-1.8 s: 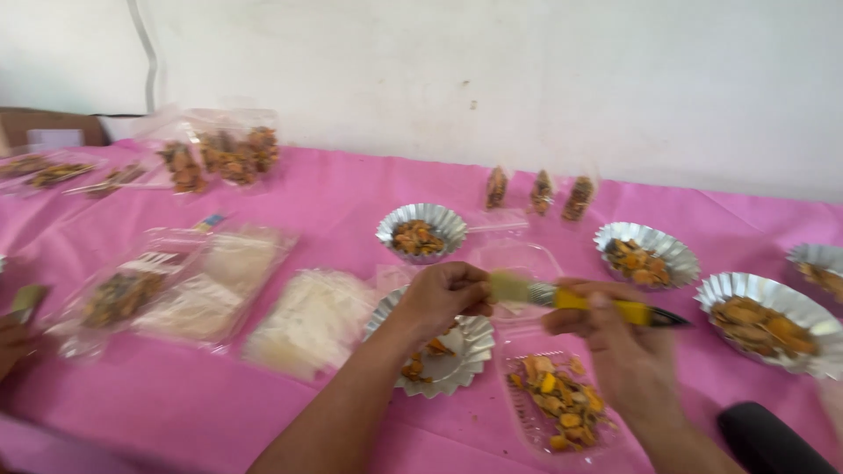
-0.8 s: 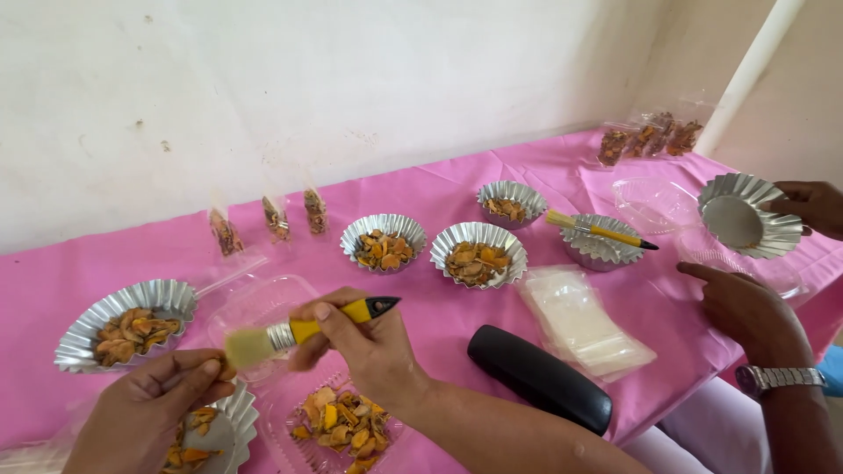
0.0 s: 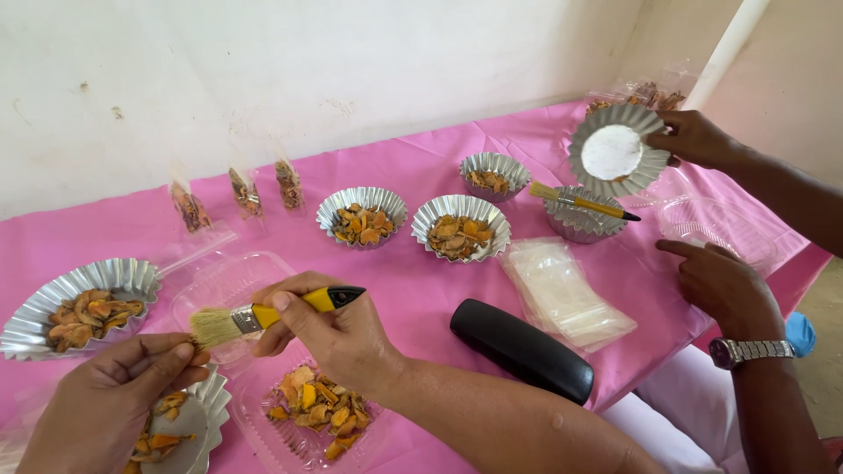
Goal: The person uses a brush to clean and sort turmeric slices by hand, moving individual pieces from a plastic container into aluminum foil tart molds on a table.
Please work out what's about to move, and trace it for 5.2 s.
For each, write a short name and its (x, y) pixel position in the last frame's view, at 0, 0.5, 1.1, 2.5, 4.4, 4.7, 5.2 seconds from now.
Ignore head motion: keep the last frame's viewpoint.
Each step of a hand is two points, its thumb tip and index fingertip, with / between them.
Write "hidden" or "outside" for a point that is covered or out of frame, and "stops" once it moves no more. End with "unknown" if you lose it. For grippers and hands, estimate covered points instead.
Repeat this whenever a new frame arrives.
yellow-handled brush: (277, 312) (281, 309) (265, 350) (264, 378) (279, 369) (290, 359) (298, 291)
brownish turmeric slice: (198, 355) (203, 355) (177, 352) (162, 349) (184, 327) (189, 332) (196, 337)
left hand: (186, 349)/(199, 345) (191, 352)/(203, 347) (163, 351)/(172, 336) (158, 356)/(162, 337) (179, 335)/(187, 322) (181, 333)/(187, 316) (188, 337)/(196, 324)
right hand: (277, 298)/(256, 298) (279, 297)/(257, 294) (251, 327)/(241, 349) (279, 382)/(241, 390) (330, 321)/(297, 311) (313, 358)/(279, 360) (276, 302)/(289, 289)

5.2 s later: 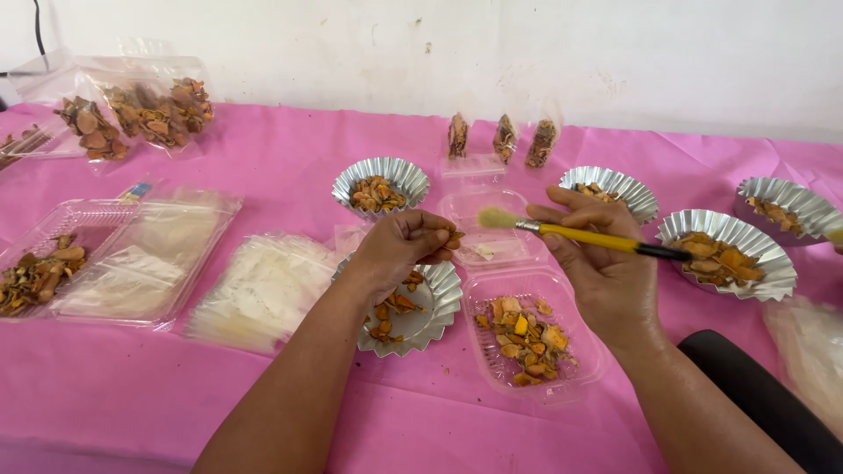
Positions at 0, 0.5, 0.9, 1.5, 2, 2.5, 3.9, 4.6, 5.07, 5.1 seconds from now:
yellow-handled brush: (584, 236) (556, 249) (625, 218) (617, 221) (608, 227) (574, 242) (572, 243) (571, 245) (557, 247) (557, 247)
brownish turmeric slice: (453, 240) (462, 253) (506, 321) hidden hidden hidden hidden hidden hidden hidden
left hand: (450, 236)/(455, 229) (462, 249)/(465, 237) (510, 316)/(520, 309) (369, 279)/(380, 283) (373, 277)/(387, 280) (402, 291)/(389, 279) (400, 268)/(407, 259) (395, 274)/(403, 259) (399, 285)/(396, 281) (397, 281)/(396, 277)
right hand: (546, 238)/(565, 231) (529, 245)/(545, 238) (587, 211)/(603, 203) (577, 216)/(593, 210) (568, 224)/(584, 218) (539, 238)/(554, 232) (542, 242)/(551, 237) (540, 242)/(550, 239) (527, 248)/(541, 242) (527, 248)/(541, 242)

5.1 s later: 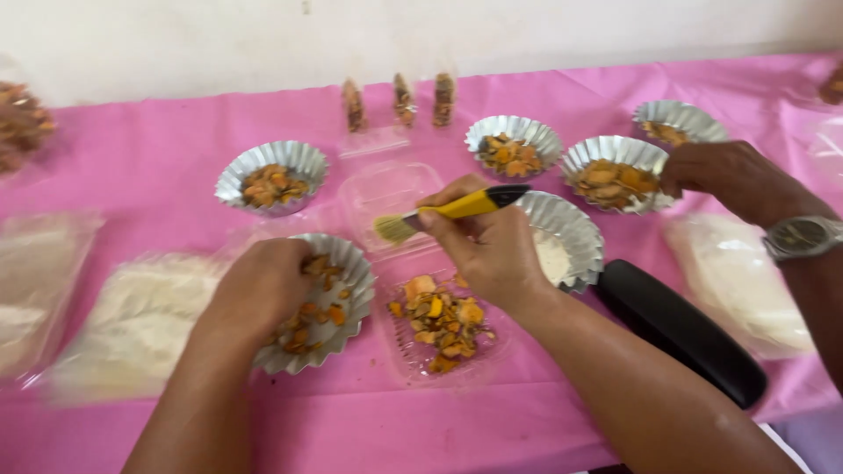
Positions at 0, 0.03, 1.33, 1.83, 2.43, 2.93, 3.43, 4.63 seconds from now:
yellow-handled brush: (450, 211) (450, 210) (442, 217) (439, 219) (453, 214) (455, 216) (456, 217) (459, 240)
large orange turmeric slice: hidden hidden (315, 266) (317, 251) (328, 252) (325, 253) (328, 243) (329, 209)
left hand: (310, 280)/(309, 276) (307, 277)/(308, 271) (293, 256)/(314, 247) (306, 247)/(319, 238) (321, 246)/(335, 237) (318, 247)/(325, 241) (320, 240)/(323, 234) (328, 205)/(338, 199)
right hand: (424, 217)/(437, 208) (424, 217)/(437, 207) (420, 222)/(426, 213) (416, 223)/(421, 211) (423, 221)/(434, 212) (424, 221)/(428, 214) (425, 221)/(430, 213) (424, 241)/(417, 220)

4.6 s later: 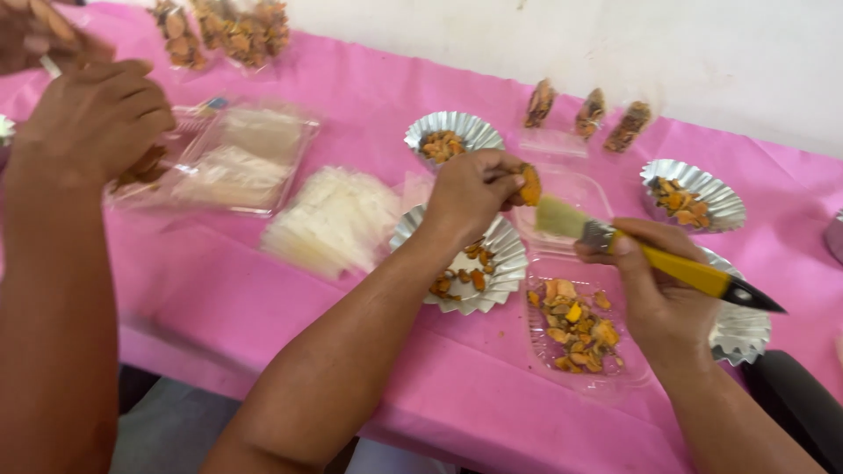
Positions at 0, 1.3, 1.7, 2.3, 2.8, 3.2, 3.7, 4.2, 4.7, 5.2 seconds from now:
yellow-handled brush: (656, 258) (643, 253) (669, 244) (749, 218) (726, 217) (711, 221) (704, 224) (644, 243) (654, 244) (707, 223)
large orange turmeric slice: (528, 184) (548, 201) (553, 219) (558, 243) (572, 305) stops
orange turmeric slice: hidden hidden hidden hidden hidden hidden hidden (517, 227) (541, 216) (564, 215)
left hand: (522, 181)/(530, 179) (536, 203)/(546, 191) (548, 206)/(559, 197) (545, 233)/(566, 230) (467, 234)/(479, 246) (455, 227)/(461, 240) (442, 223)/(452, 230) (505, 224)/(512, 223) (532, 217)/(538, 211) (549, 218)/(555, 212)
right hand: (618, 245)/(616, 225) (613, 240)/(604, 231) (642, 232)/(638, 229) (701, 201)/(697, 204) (686, 198)/(680, 203) (671, 201)/(666, 205) (664, 205)/(660, 208) (602, 232)/(598, 223) (614, 231)/(616, 220) (668, 207)/(664, 210)

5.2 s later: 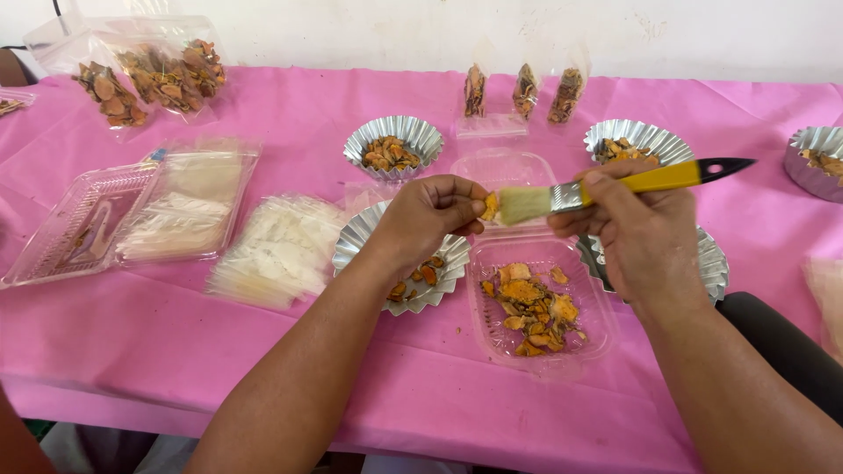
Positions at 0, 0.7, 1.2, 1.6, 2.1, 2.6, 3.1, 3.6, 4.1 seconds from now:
yellow-handled brush: (626, 186) (654, 173) (648, 177) (639, 180) (544, 233) (568, 229) (607, 208) (654, 184) (650, 185)
orange turmeric slice: (490, 205) (506, 301) stops
small bright orange turmeric slice: hidden hidden (434, 273) (439, 256) (450, 232) (463, 205) (465, 197) (497, 227) (493, 311)
left hand: (483, 209)/(489, 202) (401, 256)/(409, 259) (416, 271)/(429, 265) (416, 258)/(422, 263) (451, 246)/(458, 241) (456, 222)/(463, 209) (467, 215)/(470, 202) (488, 240)/(498, 227) (465, 242)/(479, 236)
right hand: (586, 177)/(583, 180) (613, 161)/(608, 167) (604, 163)/(600, 168) (594, 169)/(591, 173) (510, 233)/(506, 225) (526, 230)/(523, 220) (557, 203)/(552, 190) (596, 173)/(594, 178) (596, 171)/(595, 176)

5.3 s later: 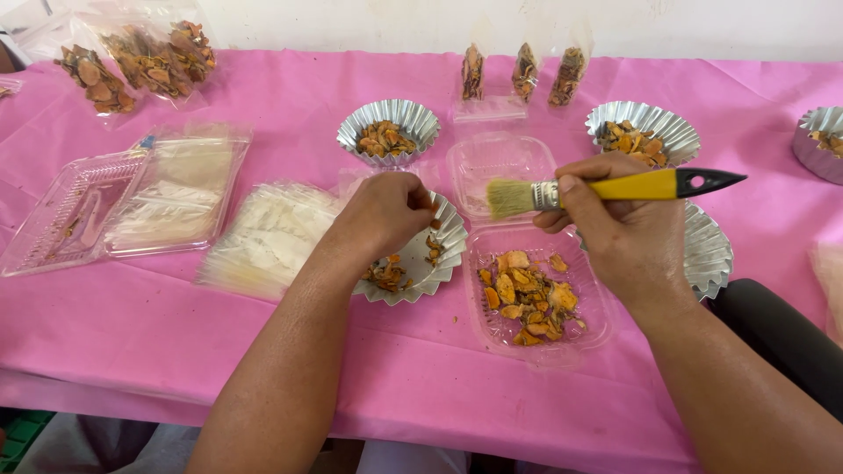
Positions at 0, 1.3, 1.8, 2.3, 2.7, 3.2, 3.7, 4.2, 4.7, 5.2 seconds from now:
yellow-handled brush: (615, 188) (598, 194) (623, 176) (631, 168) (676, 156) (659, 161) (648, 165) (643, 168) (589, 193) (549, 224)
thin turmeric slice: (433, 215) (480, 189) (490, 196) (487, 198) (504, 241) hidden hidden hidden hidden hidden
small turmeric fragment: hidden hidden hidden hidden hidden hidden hidden hidden (427, 221) (457, 203)
left hand: (422, 215)/(427, 220) (475, 198)/(476, 193) (484, 205)/(488, 196) (484, 206)/(485, 199) (504, 230)/(510, 225) (460, 239)/(474, 232) (376, 274)/(390, 255) (374, 239)/(393, 244) (418, 219)/(423, 219) (447, 199)/(451, 192)
right hand: (563, 178)/(557, 181) (554, 184)/(548, 185) (584, 164)/(585, 171) (598, 158)/(601, 164) (623, 138)/(620, 148) (612, 143)/(607, 151) (602, 147)/(602, 154) (592, 153)/(591, 158) (547, 186)/(542, 188) (510, 225)/(498, 220)

